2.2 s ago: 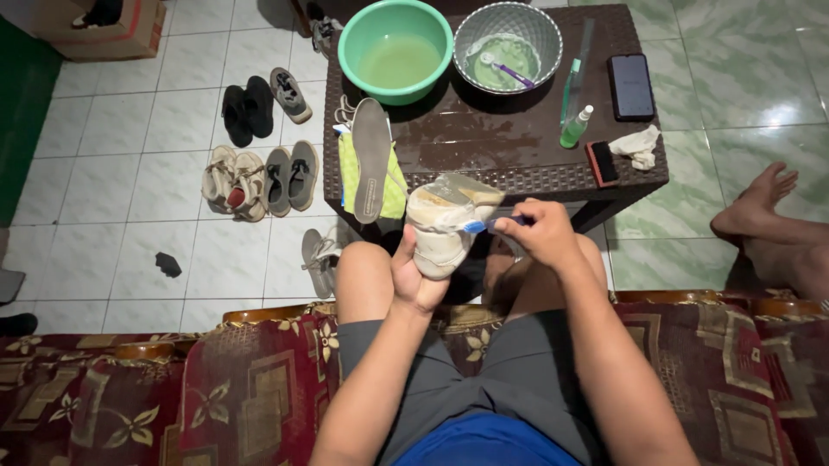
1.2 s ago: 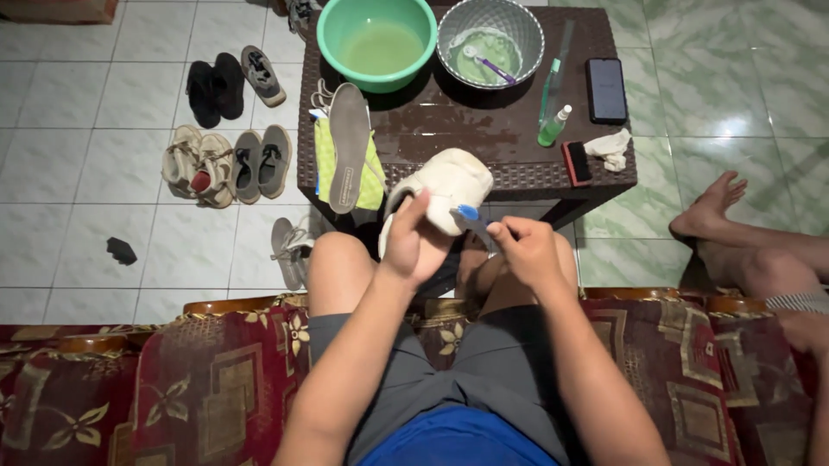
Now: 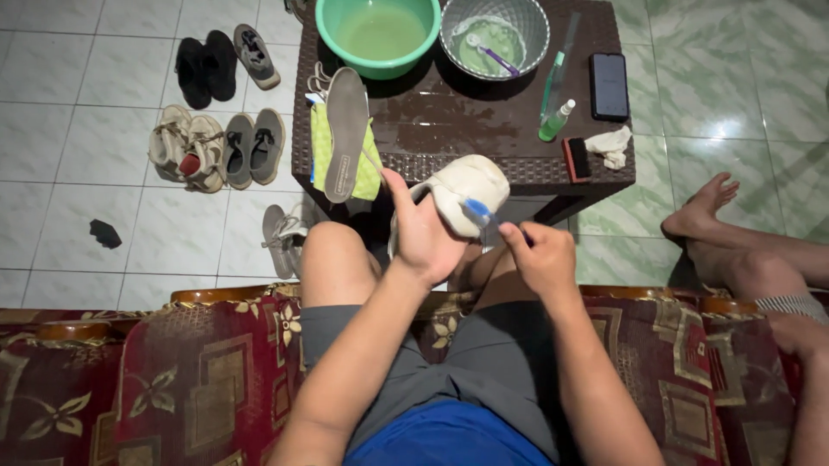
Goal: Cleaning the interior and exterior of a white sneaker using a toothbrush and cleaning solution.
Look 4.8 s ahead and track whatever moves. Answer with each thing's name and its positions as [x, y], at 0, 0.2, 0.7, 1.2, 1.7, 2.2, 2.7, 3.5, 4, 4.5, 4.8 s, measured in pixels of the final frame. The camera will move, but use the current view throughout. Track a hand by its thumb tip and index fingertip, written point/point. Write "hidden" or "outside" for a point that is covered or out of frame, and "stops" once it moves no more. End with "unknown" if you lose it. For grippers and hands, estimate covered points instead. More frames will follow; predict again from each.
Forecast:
white sneaker: [460, 194] [461, 188] [458, 189] [458, 193] [465, 196] [448, 190] [450, 189] [415, 168] [414, 182] [426, 171] [417, 152]
blue toothbrush: [495, 220] [487, 232] [485, 234] [484, 236] [475, 234] [490, 224] [479, 233] [484, 226] [483, 215] [476, 229] [495, 226]
left hand: [382, 174]/[472, 156] [373, 168]/[464, 147] [367, 168]/[458, 147] [365, 172]/[457, 152] [373, 182]/[462, 158] [380, 197]/[466, 155] [360, 187]/[449, 146] [447, 192]/[475, 220] [465, 244]/[472, 272] [465, 228]/[461, 203] [459, 205]/[432, 196]
right hand: [502, 225]/[528, 256] [497, 235]/[528, 263] [493, 237]/[528, 263] [497, 240]/[527, 263] [486, 237]/[523, 262] [499, 229]/[523, 263] [491, 238]/[515, 269] [495, 239]/[524, 274] [491, 231]/[522, 268] [488, 241]/[506, 276] [508, 237]/[519, 259]

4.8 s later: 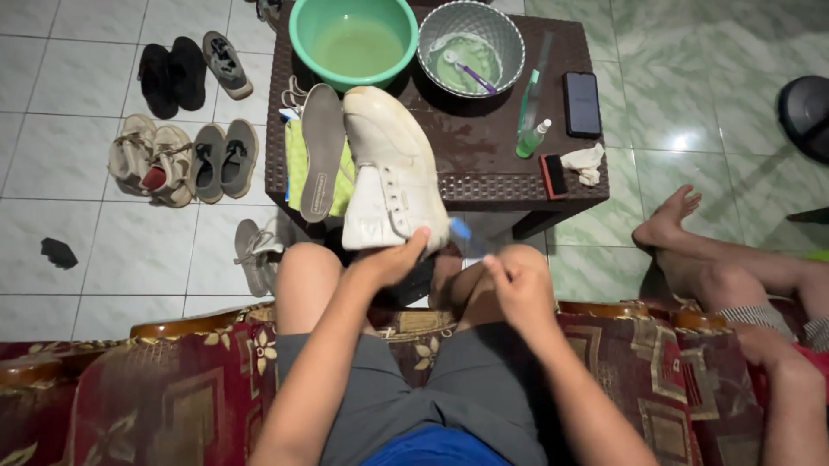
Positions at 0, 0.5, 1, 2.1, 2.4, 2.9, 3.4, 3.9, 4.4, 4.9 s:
white sneaker: [394, 171] [402, 169] [399, 167] [401, 161] [398, 162] [398, 165] [402, 169] [401, 166] [403, 161] [408, 160]
blue toothbrush: [474, 245] [465, 74] [460, 73] [424, 193] [418, 217] [414, 207] [430, 220] [440, 225] [430, 223] [455, 231]
left hand: [438, 226]/[410, 214] [428, 191]/[419, 207] [417, 186]/[416, 186] [391, 165]/[399, 167] [384, 170]/[394, 170] [381, 171]/[398, 174] [385, 175]/[395, 174] [390, 175]/[402, 182] [397, 164]/[409, 178] [410, 178]/[422, 197]
right hand: [487, 257]/[498, 278] [476, 113]/[477, 85] [472, 95]/[464, 83] [435, 234]/[429, 205] [435, 261]/[426, 231] [432, 248]/[422, 221] [443, 264]/[436, 232] [444, 271]/[442, 238] [439, 273]/[434, 241] [480, 275]/[469, 244]

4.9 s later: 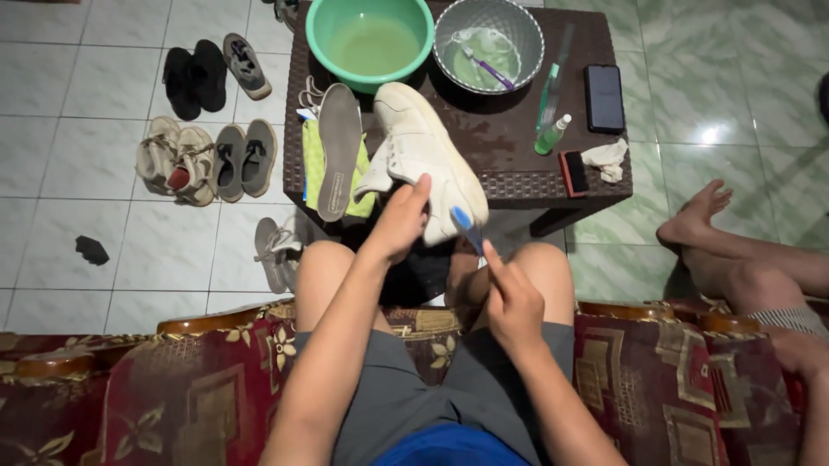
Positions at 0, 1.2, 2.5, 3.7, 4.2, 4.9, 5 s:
white sneaker: [425, 162] [415, 191] [405, 174] [427, 163] [430, 180] [430, 196] [429, 194]
blue toothbrush: [471, 234] [461, 212] [461, 237] [477, 203] [462, 229] [472, 223] [471, 226]
left hand: [426, 181]/[438, 199] [395, 172]/[414, 171] [421, 194]/[439, 206] [453, 230]/[455, 239] [448, 238]/[440, 254] [444, 253]/[432, 265] [444, 255]/[429, 268]
right hand: [497, 279]/[486, 248] [485, 262]/[475, 230] [485, 289]/[474, 259] [494, 260]/[489, 226] [484, 281]/[475, 252] [491, 272]/[485, 240] [489, 277]/[482, 244]

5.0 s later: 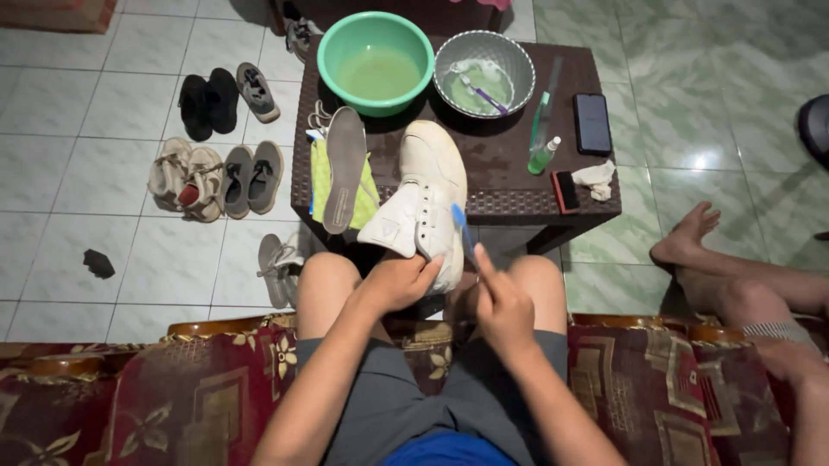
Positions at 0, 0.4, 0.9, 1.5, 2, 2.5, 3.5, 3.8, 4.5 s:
white sneaker: [427, 205] [436, 210] [430, 207] [423, 180] [413, 182] [412, 191] [416, 203] [419, 204] [407, 196]
blue toothbrush: [466, 234] [476, 215] [473, 234] [486, 218] [456, 217] [428, 220] [429, 241] [432, 227] [430, 247]
left hand: [442, 261]/[427, 275] [445, 264]/[429, 277] [442, 247]/[422, 259] [443, 210]/[425, 209] [401, 173]/[409, 166] [383, 189]/[409, 175] [378, 200]/[413, 181] [379, 211]/[424, 192] [380, 219]/[434, 218]
right hand: [484, 283]/[477, 251] [491, 268]/[489, 237] [484, 272]/[480, 244] [488, 253]/[491, 229] [468, 262]/[463, 236] [451, 266]/[442, 242] [462, 286]/[448, 261] [459, 272]/[446, 247] [457, 299]/[444, 273]

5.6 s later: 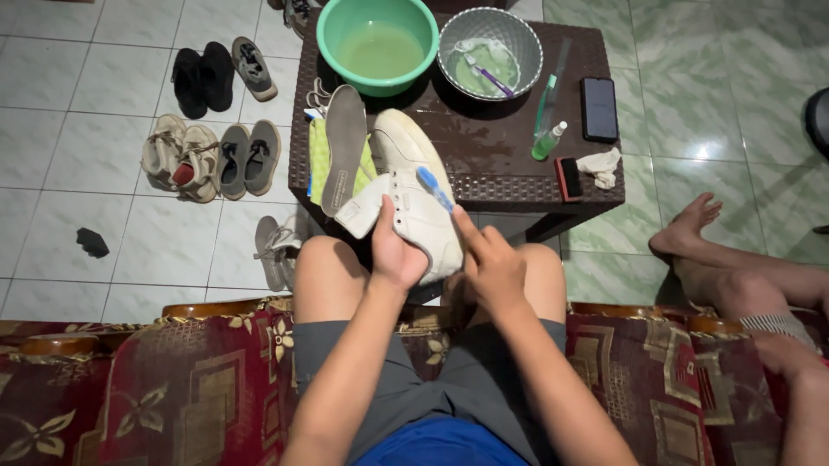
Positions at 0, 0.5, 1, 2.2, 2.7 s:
white sneaker: [413, 194] [425, 179] [450, 217] [441, 216] [433, 212]
blue toothbrush: [440, 195] [466, 197] [476, 186] stops
left hand: [386, 189]/[419, 173] [429, 200]/[437, 187] [445, 218]/[467, 217] [438, 227]/[455, 218] [428, 224]/[439, 206]
right hand: [471, 240]/[454, 212] [487, 248]/[479, 214] [504, 237]/[492, 206] [496, 243]/[490, 213] [498, 248]/[492, 217]

